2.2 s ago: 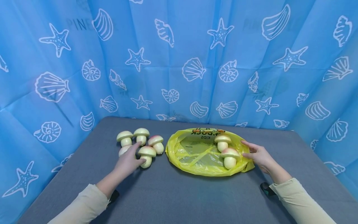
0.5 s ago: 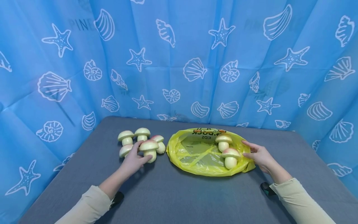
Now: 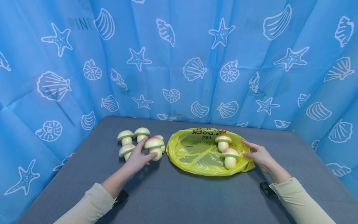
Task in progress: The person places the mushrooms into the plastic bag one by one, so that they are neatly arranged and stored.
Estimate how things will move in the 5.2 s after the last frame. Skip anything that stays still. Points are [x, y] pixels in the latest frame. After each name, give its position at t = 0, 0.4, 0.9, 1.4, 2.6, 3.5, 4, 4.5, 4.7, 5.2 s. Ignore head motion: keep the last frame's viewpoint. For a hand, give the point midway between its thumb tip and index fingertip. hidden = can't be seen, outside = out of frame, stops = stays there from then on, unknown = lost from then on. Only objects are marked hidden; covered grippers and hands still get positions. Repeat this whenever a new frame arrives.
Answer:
cream mushroom with pink-tinted cap: [155, 148] [160, 149] [168, 149] [175, 148] [190, 142] [198, 141] [205, 139] stops
left hand: [156, 144] [161, 145] [170, 145] [177, 144] [192, 139] [201, 138] [206, 137] [207, 137] [205, 137] [204, 138]

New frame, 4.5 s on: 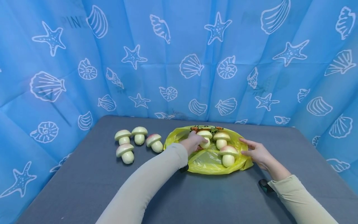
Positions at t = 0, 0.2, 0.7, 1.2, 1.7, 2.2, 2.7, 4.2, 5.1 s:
left hand: [205, 135] [204, 136] [202, 137] [203, 137] [203, 138] [200, 136] [192, 137] [165, 138] [146, 139]

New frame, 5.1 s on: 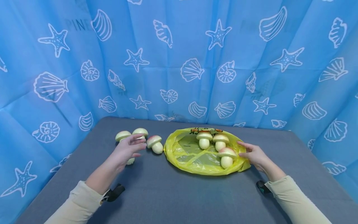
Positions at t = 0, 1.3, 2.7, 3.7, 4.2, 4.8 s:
cream mushroom with pink-tinted cap: [128, 157] [128, 157] [127, 155] [136, 158] [146, 159] [159, 161]
left hand: [147, 140] [128, 146] [131, 150] [141, 153] [150, 154] [163, 155]

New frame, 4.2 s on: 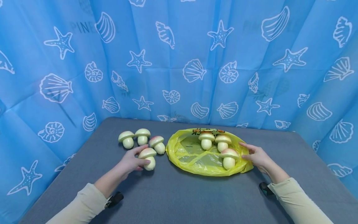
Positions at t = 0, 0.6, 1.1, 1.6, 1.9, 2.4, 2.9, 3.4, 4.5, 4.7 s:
cream mushroom with pink-tinted cap: [148, 159] [161, 161] [169, 160] [178, 157] [182, 156] [191, 155] [197, 155] [201, 156] [210, 157] [212, 157]
left hand: [152, 154] [165, 156] [174, 154] [182, 151] [186, 150] [195, 149] [201, 149] [205, 150] [213, 153] [214, 153]

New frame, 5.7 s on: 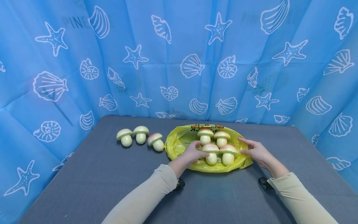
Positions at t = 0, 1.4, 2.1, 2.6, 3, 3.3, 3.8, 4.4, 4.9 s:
left hand: [209, 148] [174, 142] [162, 138] [157, 137] [159, 137] [161, 137] [162, 137] [161, 137] [164, 134]

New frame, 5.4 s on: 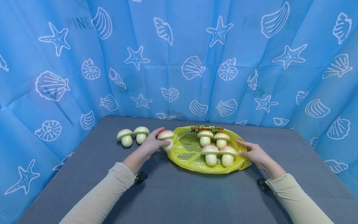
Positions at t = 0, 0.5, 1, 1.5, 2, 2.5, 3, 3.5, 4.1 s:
cream mushroom with pink-tinted cap: [166, 140] [171, 141] [179, 142] [186, 143] [189, 142] [189, 140] [189, 137] stops
left hand: [170, 134] [175, 135] [181, 138] [188, 139] [191, 141] [191, 137] [190, 138] stops

